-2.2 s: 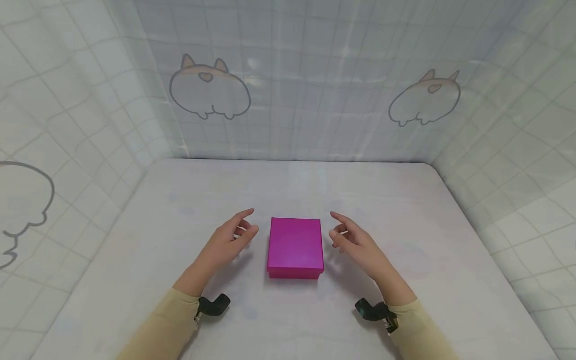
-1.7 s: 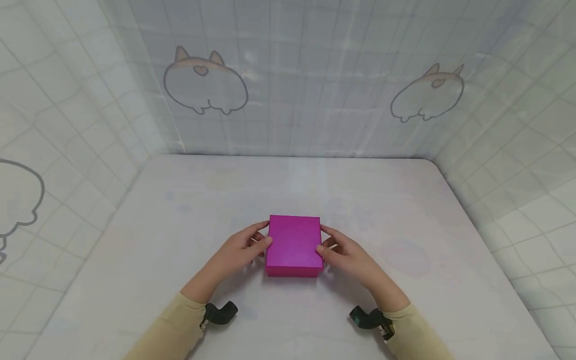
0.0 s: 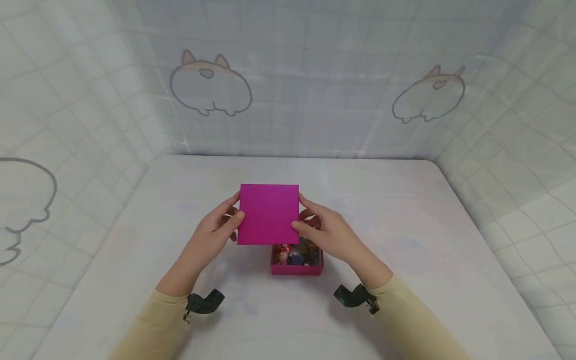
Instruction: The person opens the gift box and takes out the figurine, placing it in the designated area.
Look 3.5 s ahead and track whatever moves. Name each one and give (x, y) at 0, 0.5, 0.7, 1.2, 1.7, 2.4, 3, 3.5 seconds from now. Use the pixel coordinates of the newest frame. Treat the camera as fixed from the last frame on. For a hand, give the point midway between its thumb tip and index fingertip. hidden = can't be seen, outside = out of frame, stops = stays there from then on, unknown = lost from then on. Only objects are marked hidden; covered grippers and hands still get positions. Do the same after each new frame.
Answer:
magenta gift box lid: (268, 214) (240, 204) (232, 203) (214, 211) (199, 223) (194, 244) stops
left hand: (234, 205) (203, 195) (195, 196) (173, 205) (158, 229) (152, 261) (152, 269) (154, 261)
right hand: (287, 211) (257, 199) (249, 199) (229, 208) (209, 235) (205, 266) (204, 273) (215, 267)

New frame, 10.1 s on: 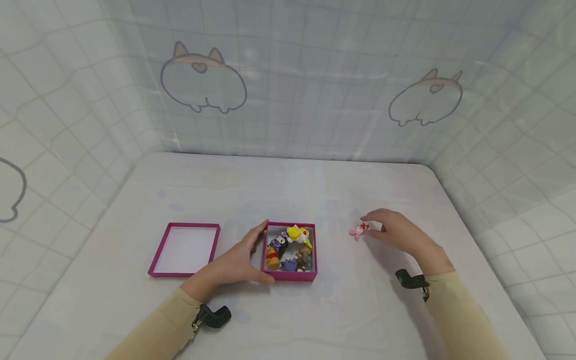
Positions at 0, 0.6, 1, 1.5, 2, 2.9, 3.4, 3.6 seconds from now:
small pink and red figurine: (359, 230) (358, 231) (357, 231) (358, 233) (358, 234) (362, 229) (384, 214) (391, 212)
right hand: (359, 228) (356, 233) (355, 237) (355, 236) (351, 239) (355, 232) (376, 216) (385, 213)

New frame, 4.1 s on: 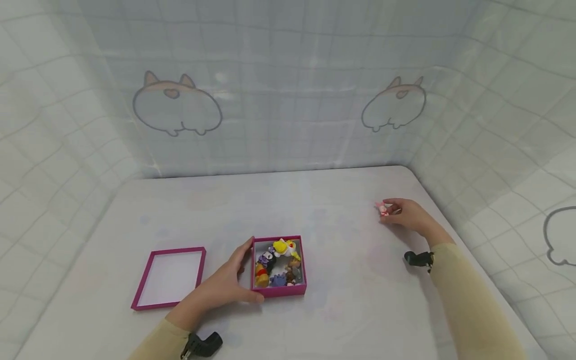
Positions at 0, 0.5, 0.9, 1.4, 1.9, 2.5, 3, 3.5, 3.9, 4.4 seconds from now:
right hand: (376, 211) (376, 212) (377, 212) (382, 206) (365, 207) (328, 224) (296, 239) (276, 249) (270, 252) (270, 255)

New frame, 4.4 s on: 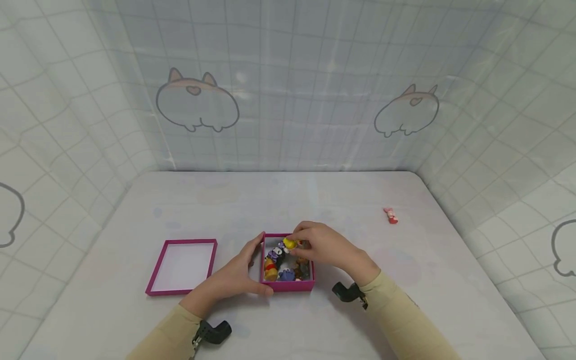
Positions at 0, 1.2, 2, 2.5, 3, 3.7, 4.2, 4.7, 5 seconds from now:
right hand: (281, 251) (284, 254) (280, 270) (286, 273) (285, 268) (282, 258) stops

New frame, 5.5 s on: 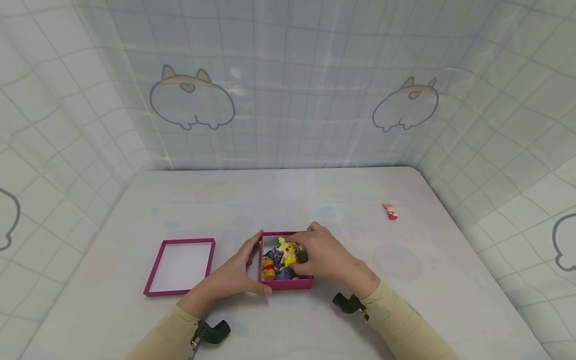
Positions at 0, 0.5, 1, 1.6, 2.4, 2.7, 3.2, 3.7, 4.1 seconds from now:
yellow and white figurine: (287, 251) (293, 242) (320, 223) (355, 207) (368, 208) (365, 208) stops
right hand: (280, 257) (287, 246) (313, 227) (350, 210) (363, 210) (360, 211) stops

